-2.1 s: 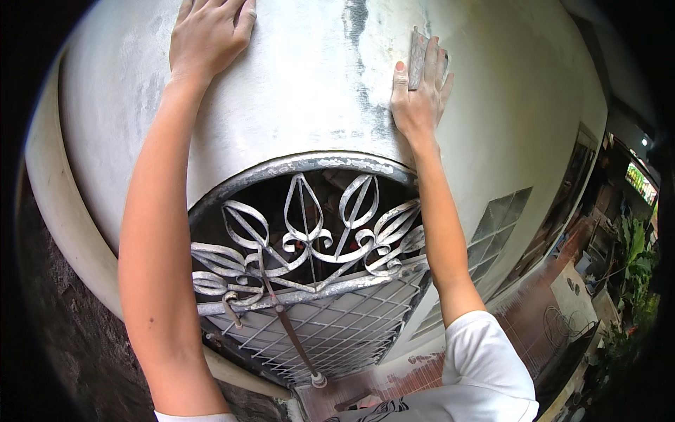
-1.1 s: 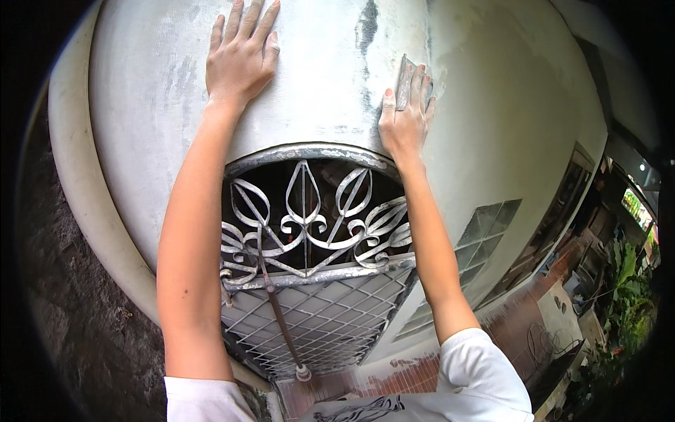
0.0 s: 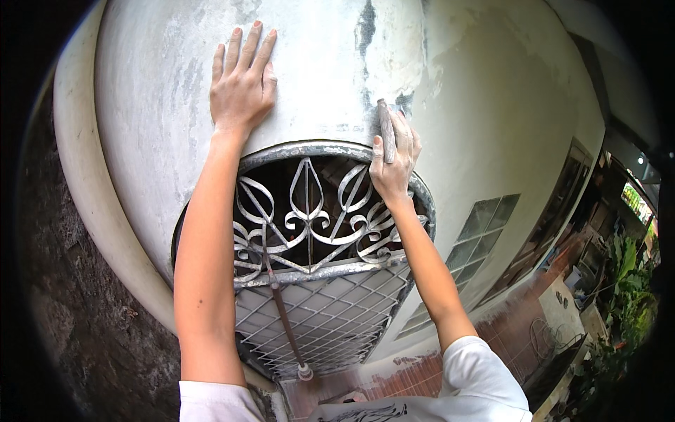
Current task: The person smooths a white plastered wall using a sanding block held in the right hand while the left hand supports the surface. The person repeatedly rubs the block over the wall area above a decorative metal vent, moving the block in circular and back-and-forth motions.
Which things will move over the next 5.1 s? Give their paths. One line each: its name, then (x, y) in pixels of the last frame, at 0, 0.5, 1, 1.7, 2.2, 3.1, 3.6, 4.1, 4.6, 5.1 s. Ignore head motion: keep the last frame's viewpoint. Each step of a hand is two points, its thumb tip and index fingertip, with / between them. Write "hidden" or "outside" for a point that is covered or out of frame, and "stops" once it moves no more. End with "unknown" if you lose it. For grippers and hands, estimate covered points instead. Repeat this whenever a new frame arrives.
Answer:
gray sanding block: (390, 129) (409, 103) (401, 106) (374, 177) (376, 295) (363, 307) (382, 308) (397, 310) (399, 296) (424, 105)
right hand: (377, 137)/(385, 112) (383, 114)/(392, 86) (386, 119)/(393, 91) (373, 199)/(368, 181) (386, 294)/(377, 288) (373, 307)/(363, 301) (391, 306)/(381, 301) (406, 307)/(394, 303) (409, 295)/(395, 292) (414, 127)/(411, 98)

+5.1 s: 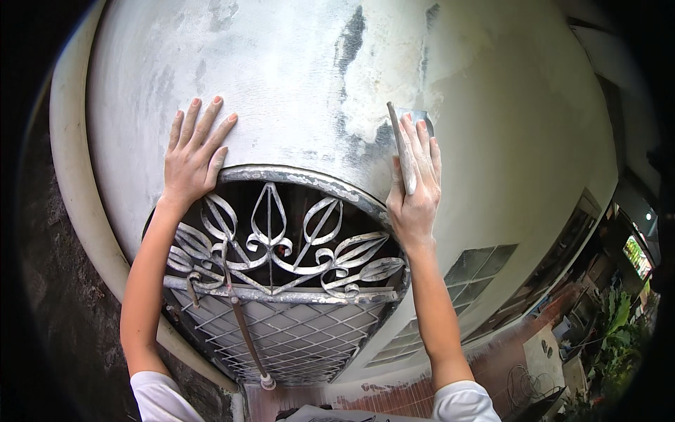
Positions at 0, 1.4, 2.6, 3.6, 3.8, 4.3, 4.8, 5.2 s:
gray sanding block: (410, 139) outside (404, 8) (358, 135) (360, 138) (368, 140) (371, 143) (397, 93)
left hand: (220, 146)/(232, 114) (153, 171)/(152, 141) (328, 141)/(350, 103) (341, 31)/(354, 2) (354, 35)/(357, 2) (348, 58)/(364, 24) (345, 77)/(365, 41) (328, 106)/(354, 72)
right hand: (396, 163)/(394, 129) outside (377, 10)/outside (343, 166)/(347, 128) (345, 170)/(348, 133) (352, 168)/(354, 132) (352, 166)/(357, 128) (379, 112)/(386, 76)

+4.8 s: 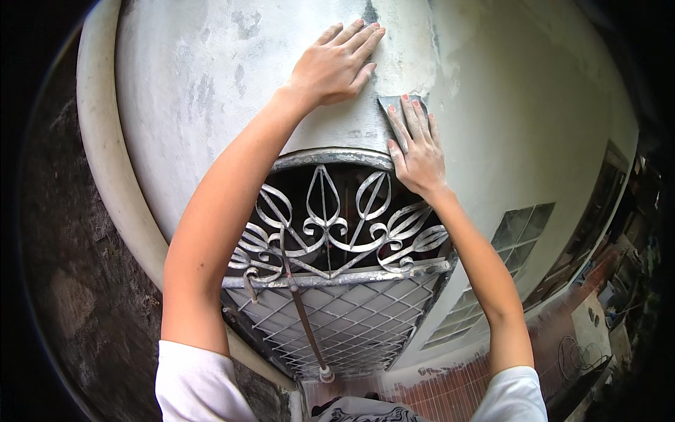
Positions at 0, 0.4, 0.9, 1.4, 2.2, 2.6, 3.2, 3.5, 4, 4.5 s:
gray sanding block: (404, 118) (417, 71) (406, 108) (421, 64) (398, 99) (394, 110) (396, 91) (377, 101) (376, 105) (424, 23)
left hand: (369, 63)/(379, 29) (359, 91)/(376, 58) (368, 108)/(379, 73) (391, 148)/(401, 103) (314, 125)/(334, 97) (234, 134)/(241, 103) (223, 166)/(226, 138) (218, 183)/(216, 157) (224, 188)/(210, 161) (247, 186)/(235, 153)
right hand: (391, 142)/(389, 107) (405, 90)/(405, 57) (398, 127)/(397, 93) (409, 86)/(407, 54) (386, 120)/(389, 84) (363, 125)/(387, 90) (368, 104)/(391, 72) (339, 128)/(357, 93) (350, 123)/(366, 89) (392, 32)/(411, 7)

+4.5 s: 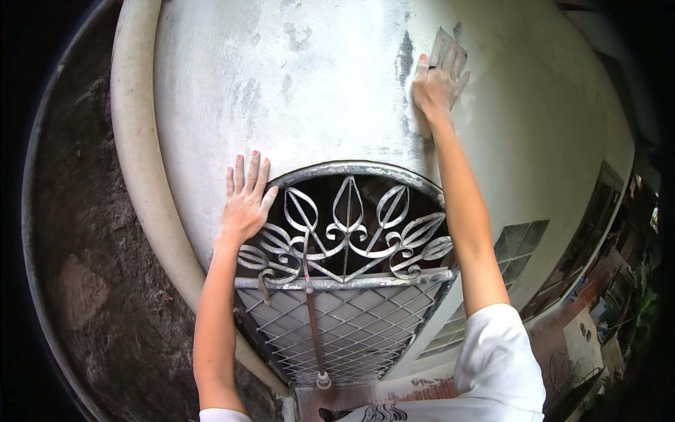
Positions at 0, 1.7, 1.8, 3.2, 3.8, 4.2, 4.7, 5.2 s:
gray sanding block: (447, 55) outside (434, 4) (450, 236) (414, 337) (424, 358) (434, 379) (433, 378)
left hand: (274, 190)/(264, 157) (288, 162)/(273, 131) (297, 153)/(282, 121) (435, 145)/(438, 111) (397, 273)/(401, 253) outside (417, 290)/(421, 282) (454, 225)/(462, 215)
right hand: (419, 60)/(438, 39) outside (415, 6)/outside (444, 244)/(444, 220) (420, 338)/(415, 338) outside (427, 387)/(429, 375) (426, 387)/(433, 375)

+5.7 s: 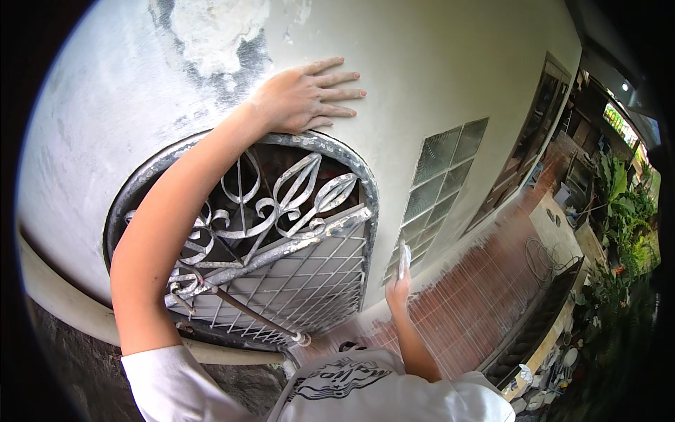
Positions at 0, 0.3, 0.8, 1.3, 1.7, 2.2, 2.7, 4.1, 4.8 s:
gray sanding block: (404, 261) (392, 166) (409, 112) (356, 119) (301, 111) (367, 71) (427, 216) hidden (395, 227)
left hand: (335, 128)/(356, 111) (336, 84)/(359, 68) outside outside outside outside (384, 140)/(396, 112) (417, 183)/(417, 149) (359, 108)/(370, 76)
right hand: (398, 269)/(404, 252) (374, 178)/(385, 152) (377, 126)/(391, 97) (340, 141)/(334, 110) (306, 150)/(289, 121) (358, 103)/(360, 71) (425, 226)/(430, 208) (421, 187)/(407, 160) (397, 228)/(395, 208)

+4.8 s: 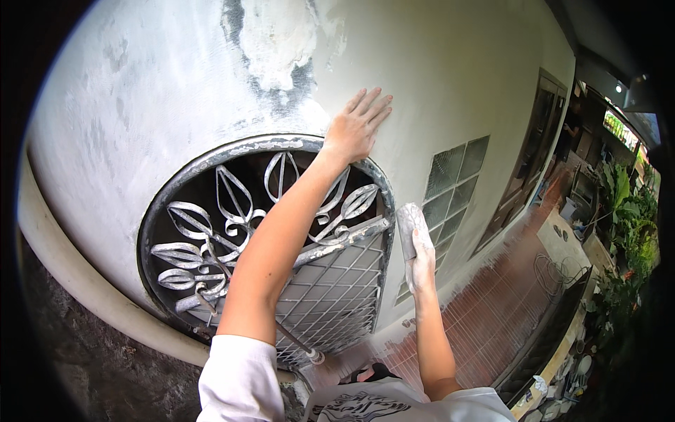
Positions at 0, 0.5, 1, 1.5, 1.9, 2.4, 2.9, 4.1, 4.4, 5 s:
gray sanding block: (411, 230) (417, 229) (417, 179) (377, 133) (369, 47) (353, 29) (339, 112) outside (364, 1) (441, 44)
left hand: (378, 128)/(388, 101) (385, 102)/(403, 89) (321, 83)/(338, 59) (244, 98)/(259, 73) (235, 96)/(255, 72) (229, 98)/(250, 72) (238, 103)/(251, 69) (250, 118)/(257, 80) (249, 121)/(258, 82) (244, 118)/(256, 82)
right hand: (414, 230)/(411, 215) (420, 227)/(413, 220) (407, 187)/(408, 165) (364, 153)/(359, 127) (346, 75)/(343, 43) (344, 58)/(330, 30) (344, 140)/(321, 123) (391, 22)/outside (347, 18)/outside (412, 48)/(419, 25)

